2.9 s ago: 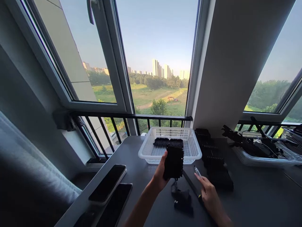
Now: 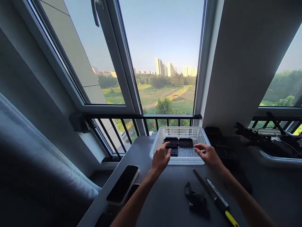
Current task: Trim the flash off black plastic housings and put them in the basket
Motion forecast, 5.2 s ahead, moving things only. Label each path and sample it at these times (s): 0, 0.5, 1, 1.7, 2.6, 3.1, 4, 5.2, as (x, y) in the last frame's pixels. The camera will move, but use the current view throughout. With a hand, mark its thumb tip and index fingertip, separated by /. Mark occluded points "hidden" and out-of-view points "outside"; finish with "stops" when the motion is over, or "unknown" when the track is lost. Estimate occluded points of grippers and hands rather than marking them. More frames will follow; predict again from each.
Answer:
black plastic housing: (242, 182) (242, 182) (238, 170) (194, 148) (190, 142) (192, 143) (192, 143) (201, 150)
small dark-handled deburring tool: (200, 211) (200, 211) (200, 211) (195, 209) (220, 151) (212, 146) (215, 146) (191, 159)
left hand: (170, 149)/(170, 143) (190, 154)/(190, 147) (199, 154)/(199, 148) (186, 150)/(184, 146) (181, 147)/(179, 142) (183, 147)/(181, 142) (184, 147)/(181, 141) (188, 152)/(187, 147)
right hand: (194, 148)/(192, 148) (241, 187)/(233, 180) (241, 187)/(236, 180) (199, 198)/(194, 199) (215, 149)/(213, 149) (204, 144)/(204, 143) (209, 142)/(208, 140) (195, 153)/(194, 163)

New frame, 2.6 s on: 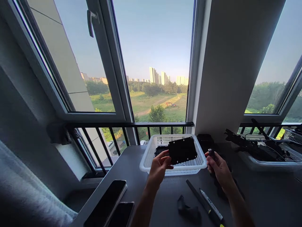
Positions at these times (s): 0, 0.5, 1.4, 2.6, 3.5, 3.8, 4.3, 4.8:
black plastic housing: (182, 151) (185, 151) (185, 151) (194, 158) (193, 156) (190, 155) (187, 154) (191, 155)
small dark-handled deburring tool: (212, 158) (204, 153) (206, 153) (184, 168) (187, 163) (191, 161) (202, 155) (192, 159)
left hand: (173, 156)/(171, 151) (175, 156)/(174, 151) (176, 156)/(173, 150) (181, 162)/(179, 156) (180, 161)/(179, 155) (179, 159)/(177, 155) (177, 158)/(175, 154) (181, 159)/(179, 155)
right hand: (207, 156)/(205, 156) (196, 151)/(196, 151) (201, 150)/(200, 148) (187, 161)/(186, 172) (190, 160)/(190, 168) (195, 157)/(195, 165) (205, 154)/(204, 161) (196, 157)/(195, 165)

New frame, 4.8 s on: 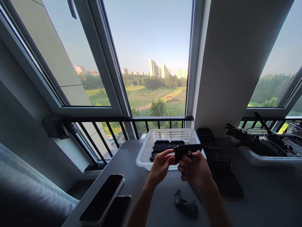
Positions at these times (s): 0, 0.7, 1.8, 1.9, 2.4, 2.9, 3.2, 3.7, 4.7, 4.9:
black plastic housing: (188, 152) (179, 142) (181, 152) (182, 152) (187, 153) (186, 153) (184, 153) (185, 152) (182, 151) (183, 151)
small dark-handled deburring tool: (188, 157) (196, 154) (188, 159) (187, 160) (185, 162) (186, 160) (190, 157) (185, 160) (204, 151) (204, 151)
left hand: (177, 156)/(175, 151) (170, 150)/(168, 144) (179, 157)/(178, 152) (180, 159)/(179, 153) (179, 162)/(183, 155) (178, 161)/(183, 154) (176, 159)/(180, 153) (177, 159)/(181, 153) (174, 152)/(176, 152) (175, 154)/(174, 153)
right hand: (193, 154)/(192, 163) (187, 152)/(192, 157) unknown

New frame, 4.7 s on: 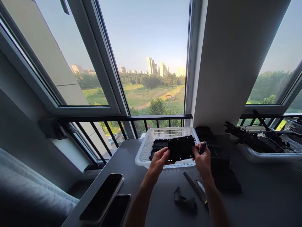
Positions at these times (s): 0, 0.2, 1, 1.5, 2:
black plastic housing: (181, 149) (182, 149) (179, 147) (186, 151) (188, 152)
small dark-handled deburring tool: (202, 149) (202, 149) (191, 158) (177, 161) (178, 160)
right hand: (193, 145)/(197, 148) (193, 145)/(197, 148) (190, 148)/(188, 156) (179, 155)/(179, 164) (181, 156)/(179, 163)

